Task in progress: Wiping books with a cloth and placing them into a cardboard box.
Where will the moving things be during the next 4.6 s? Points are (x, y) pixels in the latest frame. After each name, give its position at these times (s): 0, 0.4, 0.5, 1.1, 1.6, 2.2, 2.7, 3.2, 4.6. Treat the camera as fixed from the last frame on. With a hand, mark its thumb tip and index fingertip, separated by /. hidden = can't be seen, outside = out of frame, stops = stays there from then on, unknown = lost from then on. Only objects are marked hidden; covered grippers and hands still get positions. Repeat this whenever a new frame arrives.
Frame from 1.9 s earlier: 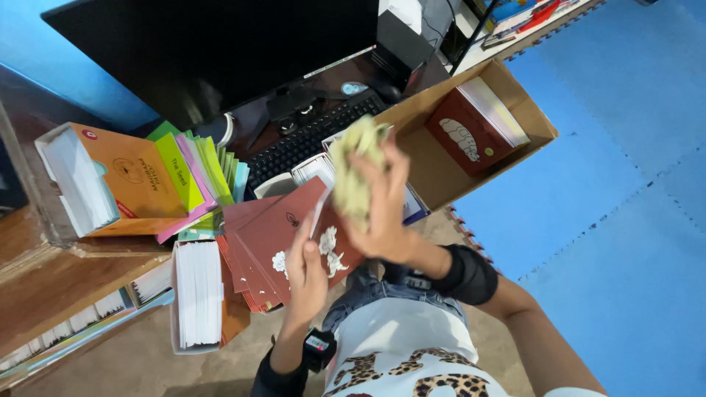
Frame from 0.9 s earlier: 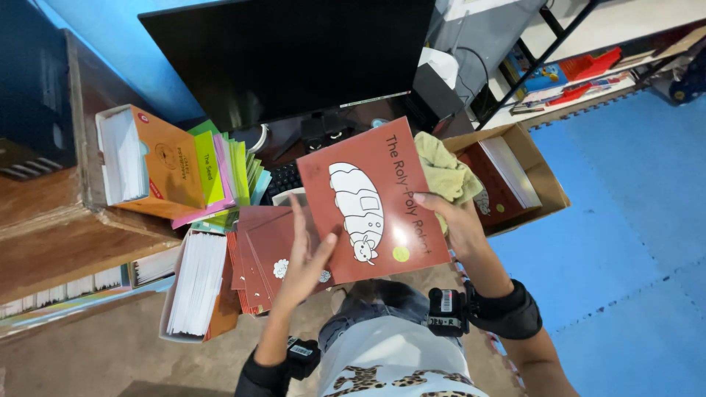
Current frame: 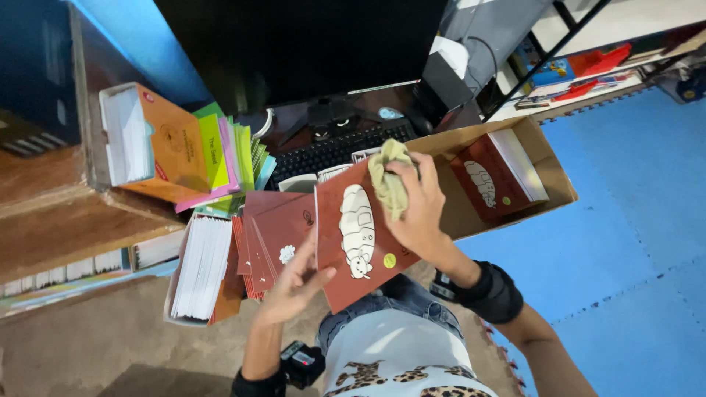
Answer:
yellow-green cloth: (389, 179) (341, 246) (373, 220) (619, 152) (534, 156) (505, 164) (492, 181) (487, 187) (486, 186)
red Roly-Poly Robot book: (362, 234) (341, 206) (336, 214) (536, 139) (507, 172) (490, 159) (480, 168) (481, 171) (525, 156)
left hand: (334, 271)/(320, 218) (317, 269)/(306, 218) (320, 262)/(305, 212) (368, 207)/(350, 146) (500, 131)/(495, 135) (472, 165)/(470, 176) (464, 161)/(461, 176) (469, 162)/(468, 175) (489, 186)/(482, 150)
right hand: (377, 200)/(386, 168) (345, 271)/(340, 243) (372, 243)/(375, 211) (572, 154)/(591, 135) (526, 159)/(528, 134) (508, 173)/(515, 155) (501, 191)/(505, 168) (495, 196)/(501, 168) (519, 201)/(525, 139)

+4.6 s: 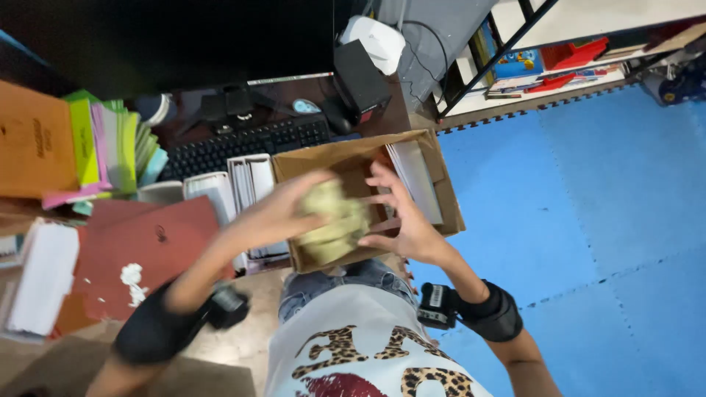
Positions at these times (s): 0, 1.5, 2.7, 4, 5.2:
yellow-green cloth: (331, 221) (183, 223) stops
red Roly-Poly Robot book: (375, 190) (386, 183) (388, 195) (368, 205) (374, 211)
stack of thin red-covered books: (410, 182) (412, 162) (410, 174) (403, 178) (411, 182)
left hand: (324, 225)/(330, 180) (389, 162)/(378, 176) (388, 171)/(374, 177) (366, 176)/(364, 183) (372, 181)/(371, 187)
right hand: (365, 238)/(375, 171) (406, 194)/(398, 180) (409, 175)/(415, 161) (397, 190)/(402, 168) (406, 198)/(393, 201)

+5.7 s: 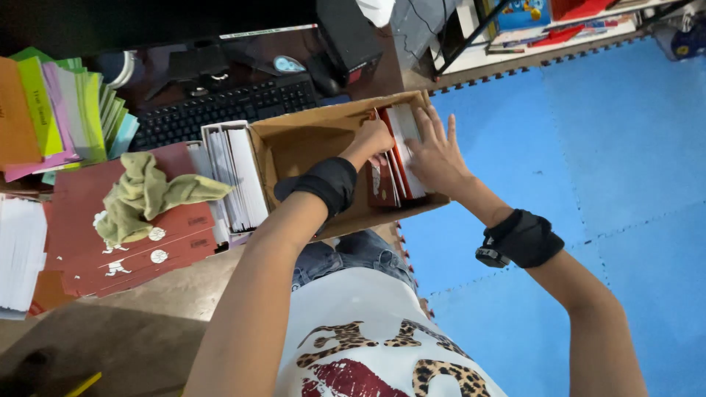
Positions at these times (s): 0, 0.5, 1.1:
right hand: (414, 167)/(406, 141) (420, 189)/(398, 143) (413, 195)/(392, 141)

